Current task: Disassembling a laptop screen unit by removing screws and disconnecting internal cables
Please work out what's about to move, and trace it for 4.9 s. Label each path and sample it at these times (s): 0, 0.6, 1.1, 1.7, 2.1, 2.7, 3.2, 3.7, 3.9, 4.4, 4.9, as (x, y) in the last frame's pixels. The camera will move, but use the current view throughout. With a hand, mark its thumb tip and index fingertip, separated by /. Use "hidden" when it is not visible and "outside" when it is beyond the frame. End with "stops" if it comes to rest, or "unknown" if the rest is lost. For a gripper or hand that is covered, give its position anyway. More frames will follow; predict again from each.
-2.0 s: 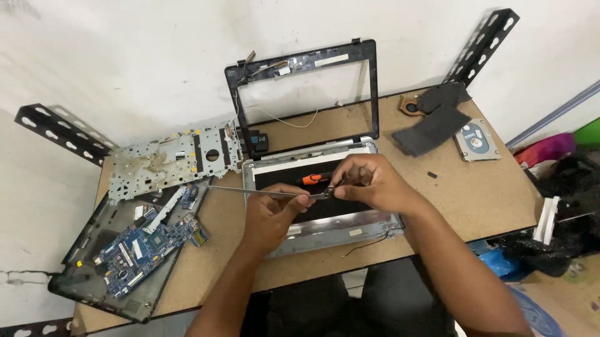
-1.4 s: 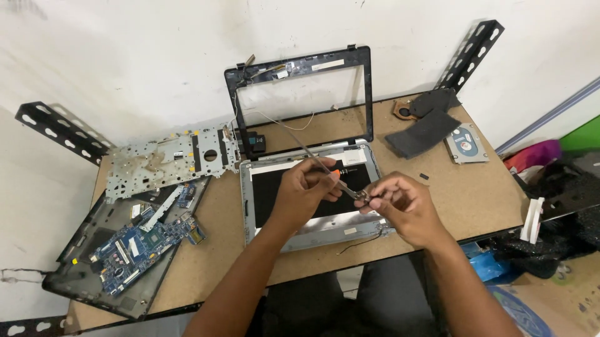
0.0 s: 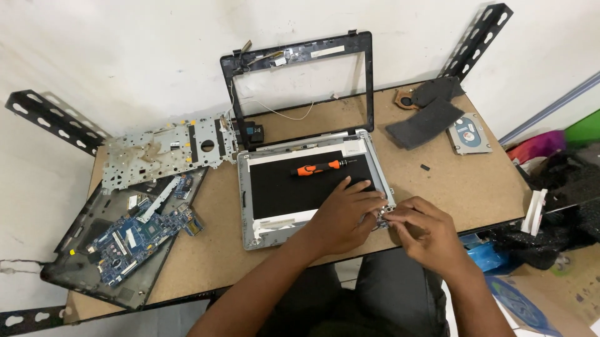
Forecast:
long metal hinge bracket: (379, 178) (379, 179) (381, 174) (378, 172) (364, 188) (346, 202) (334, 208) (341, 209) (339, 208) (330, 192) (326, 185)
left hand: (375, 214)/(385, 208) (380, 214)/(389, 201) (375, 208)/(391, 193) (403, 211)/(409, 217) (416, 232)/(404, 225) (387, 246)/(393, 252) (382, 249)/(393, 256) (385, 244)/(398, 257) (395, 239)/(391, 251) (378, 224)/(383, 222) (371, 210)/(375, 206)
right hand: (392, 219)/(383, 217) (391, 227)/(383, 220) (397, 224)/(392, 217) (429, 231)/(430, 222) (428, 237)/(421, 223) (419, 252)/(414, 253) (411, 255)/(405, 255) (413, 255)/(409, 254) (408, 249)/(410, 245) (382, 223)/(386, 223) (379, 204)/(380, 206)

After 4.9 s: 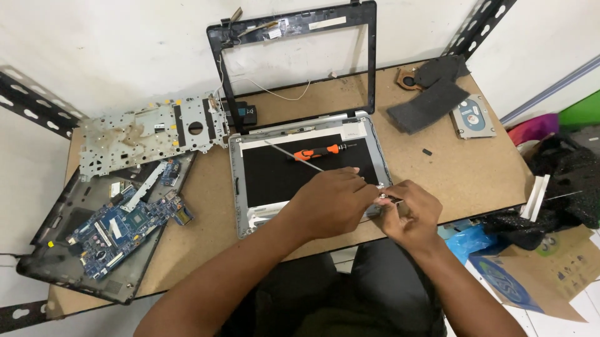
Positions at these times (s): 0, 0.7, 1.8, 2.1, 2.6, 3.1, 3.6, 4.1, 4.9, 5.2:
long metal hinge bracket: (322, 171) (354, 151) (386, 170) (386, 171) (385, 170) (385, 171) (386, 171) (384, 169) (382, 168) (376, 164)
left hand: (370, 198)/(374, 194) (392, 190)/(392, 169) (369, 179)/(382, 162) (373, 180)/(382, 166) (386, 186)/(380, 168) (389, 198)/(381, 169) (389, 200)/(381, 170) (389, 200)/(379, 170) (385, 208)/(379, 170) (373, 201)/(370, 177)
right hand: (379, 192)/(380, 193) (412, 195)/(408, 195) (393, 208)/(389, 204) (392, 214)/(387, 209) (391, 220)/(384, 210) (395, 220)/(391, 212) (403, 183)/(399, 178) (371, 122)/(371, 116) (368, 112)/(371, 107) (316, 154)/(315, 142)

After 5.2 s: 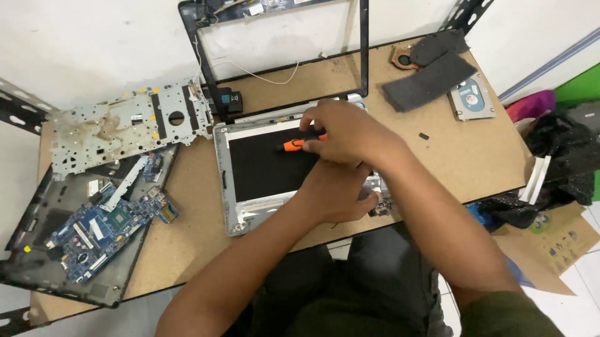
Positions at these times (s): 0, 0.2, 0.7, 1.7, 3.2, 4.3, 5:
orange and black screwdriver: (307, 143) (306, 147) (286, 110) (389, 62) (357, 124) (364, 108) (373, 101)
left hand: (373, 192)/(369, 166) (379, 194)/(362, 193) (374, 192)/(349, 201) (349, 152)/(348, 141) (233, 116)/(237, 106) (252, 124)/(256, 124) (255, 127)/(259, 126)
right hand: (312, 145)/(310, 131) (304, 158)/(301, 147) (278, 115)/(273, 106) (392, 55)/(398, 55) (356, 121)/(347, 107) (362, 105)/(362, 93) (365, 97)/(363, 84)

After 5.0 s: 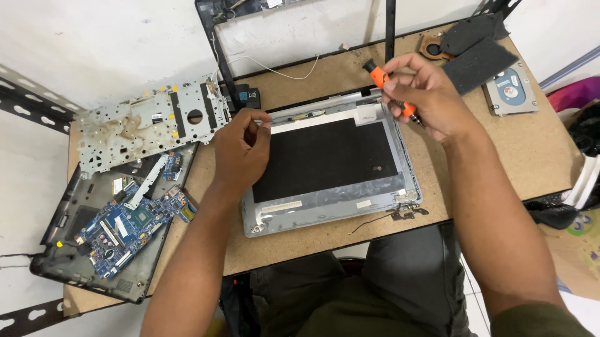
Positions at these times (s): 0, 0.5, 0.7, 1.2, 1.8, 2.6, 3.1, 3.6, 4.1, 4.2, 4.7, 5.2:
long metal hinge bracket: (405, 159) (405, 159) (401, 152) (418, 159) (264, 131) (130, 161) (147, 166) stops
orange and black screwdriver: (394, 94) (412, 195) (412, 201) (476, 192) (348, 207) (416, 115) (407, 114) (404, 109) stops
left hand: (267, 124)/(272, 123) (269, 125)/(275, 127) (268, 127)/(274, 127) (271, 128)/(278, 127) (274, 126)/(291, 145) (131, 156)/(132, 169) (129, 168)/(141, 158) (258, 123)/(267, 120) (278, 119)/(280, 121) stops
right hand: (385, 90)/(383, 76) (410, 231)/(402, 208) (411, 221)/(397, 207) (450, 199)/(451, 191) (336, 200)/(321, 186) (415, 124)/(417, 108) (393, 115)/(400, 105) (316, 113)/(311, 107) (302, 114)/(298, 112) stops

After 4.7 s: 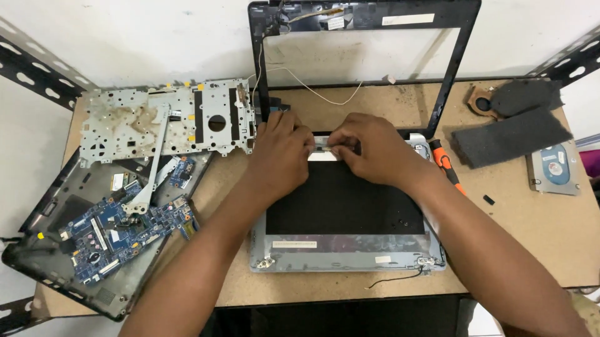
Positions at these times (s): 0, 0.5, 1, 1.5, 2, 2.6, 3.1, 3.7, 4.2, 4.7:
left hand: (305, 148)/(306, 151) (307, 145)/(308, 148) (308, 145)/(310, 147) (309, 144)/(317, 148) (318, 148)/(319, 149) (319, 144)/(317, 150) (317, 144)/(315, 149) (291, 137)/(295, 136) (265, 132)/(251, 153) (257, 115)/(246, 101)
right hand: (337, 150)/(331, 145) (337, 151)/(331, 144) (336, 151)/(332, 144) (336, 149)/(332, 145) (336, 150)/(331, 146) (336, 150)/(333, 146) (335, 150)/(332, 148) (337, 150)/(323, 147) (332, 152)/(324, 153) (327, 163)/(320, 155)

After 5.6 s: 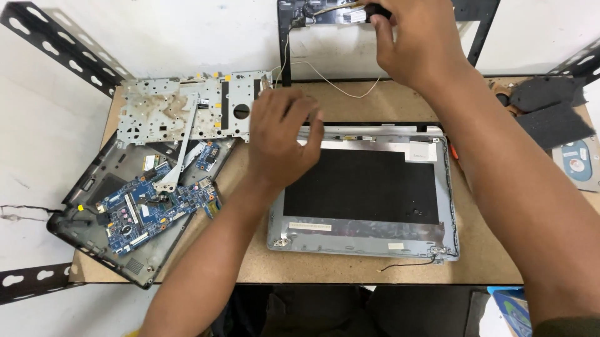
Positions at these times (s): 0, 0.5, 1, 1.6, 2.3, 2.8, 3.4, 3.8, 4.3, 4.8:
display cable with thin white wire: (326, 10) (331, 7) (340, 15) (339, 18) (338, 23) (340, 21) (335, 23) (337, 26) (341, 33) (340, 38)
left hand: (317, 112)/(315, 107) (350, 45)/(346, 30) (346, 21)/(347, 22) (345, 23)/(349, 26) (344, 27)/(346, 25) (347, 28)/(350, 26) (350, 24)/(355, 28) (353, 29)/(357, 28) (356, 28)/(354, 29) (360, 32)/(357, 29)
right hand: (379, 16)/(364, 6) (376, 7)/(369, 8) (377, 14)/(369, 17) (377, 21)/(368, 14) (378, 12)/(370, 15) (371, 11)/(365, 14) (370, 15)/(367, 18) (384, 19)/(369, 18) (390, 22)/(374, 24) (389, 22)/(378, 28)

